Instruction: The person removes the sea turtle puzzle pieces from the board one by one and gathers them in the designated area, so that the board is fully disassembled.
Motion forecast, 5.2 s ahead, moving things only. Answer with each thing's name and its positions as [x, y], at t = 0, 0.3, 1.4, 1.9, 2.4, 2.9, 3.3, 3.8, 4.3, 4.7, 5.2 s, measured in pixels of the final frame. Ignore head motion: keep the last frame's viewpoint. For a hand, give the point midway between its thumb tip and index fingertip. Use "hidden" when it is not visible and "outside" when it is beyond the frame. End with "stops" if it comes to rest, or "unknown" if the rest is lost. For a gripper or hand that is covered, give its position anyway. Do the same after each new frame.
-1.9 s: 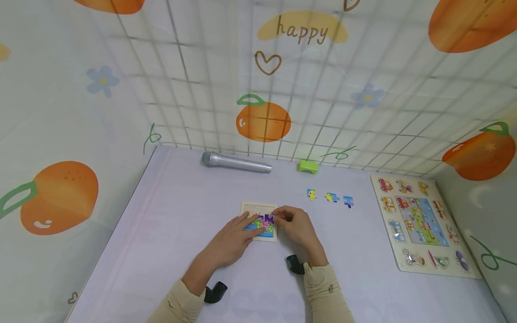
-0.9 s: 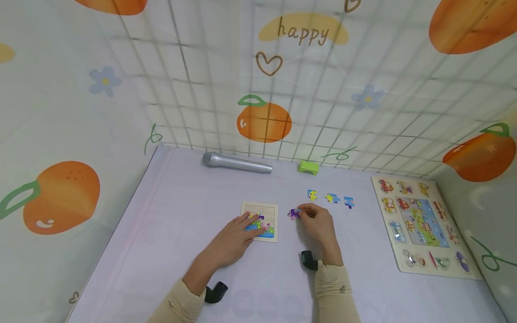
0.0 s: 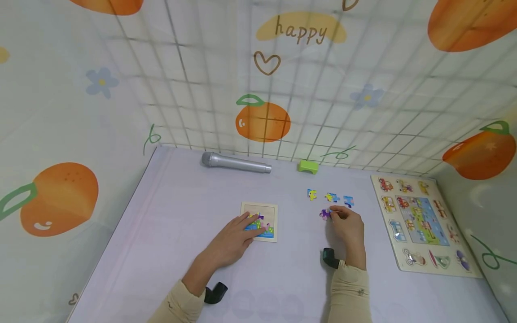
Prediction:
purple puzzle piece: [325, 214] [335, 216] [349, 215] stops
right hand: [330, 211] [341, 212] [356, 213] [356, 214] [355, 213] [355, 212] [356, 211] [334, 203] [288, 206] [263, 213] [259, 214]

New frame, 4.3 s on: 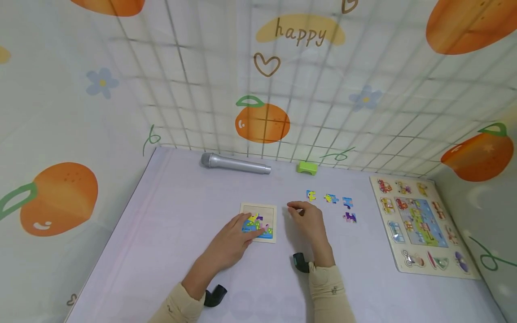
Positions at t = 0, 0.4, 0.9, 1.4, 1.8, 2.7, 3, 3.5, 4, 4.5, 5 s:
yellow, green and purple puzzle piece: [258, 221] [258, 221] [258, 221] [257, 220] [257, 220] [255, 219] [262, 219] [282, 218] [303, 216] [318, 216] [327, 214]
right hand: [287, 207] [263, 213] [259, 215] [259, 214] [258, 214] [256, 214] [263, 213] [283, 214] [305, 213] [320, 211] [330, 210]

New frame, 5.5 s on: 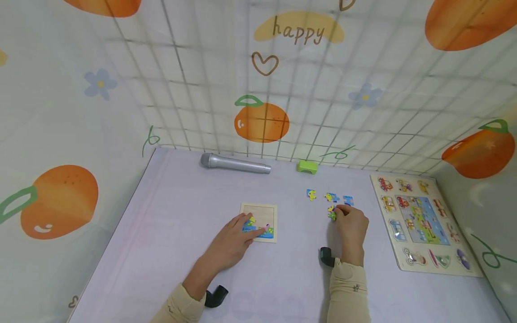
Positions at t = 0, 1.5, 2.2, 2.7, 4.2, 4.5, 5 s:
right hand: [335, 207] [337, 207] [304, 203] [257, 213] [251, 218] [250, 218] [257, 213]

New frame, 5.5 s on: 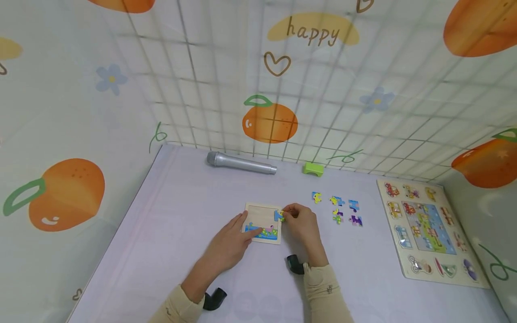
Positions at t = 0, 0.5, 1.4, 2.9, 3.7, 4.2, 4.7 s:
light blue and yellow puzzle piece: [279, 215] [281, 216] [309, 216] [317, 213] stops
right hand: [281, 212] [284, 212] [311, 214] [315, 212] [313, 211] [312, 210] [293, 215]

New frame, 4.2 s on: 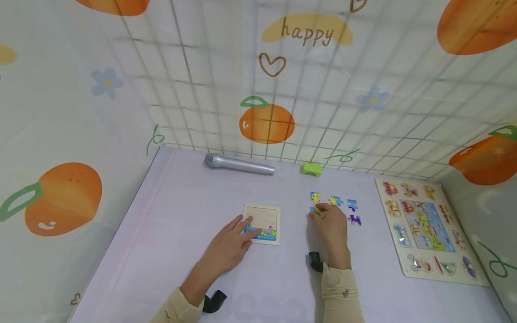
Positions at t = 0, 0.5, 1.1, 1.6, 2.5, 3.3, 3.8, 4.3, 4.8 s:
blue, pink and green corner puzzle piece: [271, 233] [271, 233] [272, 233] [273, 233] [275, 234] [287, 236] [302, 234] [322, 236] [343, 239]
right hand: [311, 210] [292, 216] [268, 233] [268, 233] [274, 228] [284, 230] [299, 229] [318, 230] [339, 232]

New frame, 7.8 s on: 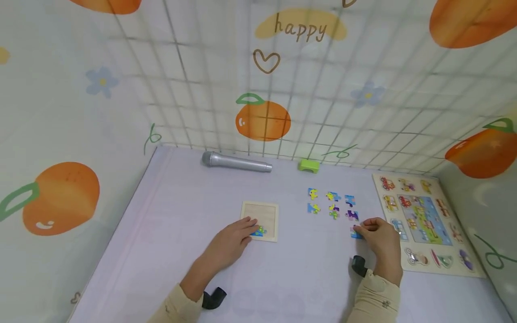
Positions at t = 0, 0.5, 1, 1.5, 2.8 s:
right hand: [358, 227] [358, 225] [333, 215] [286, 219] [258, 232]

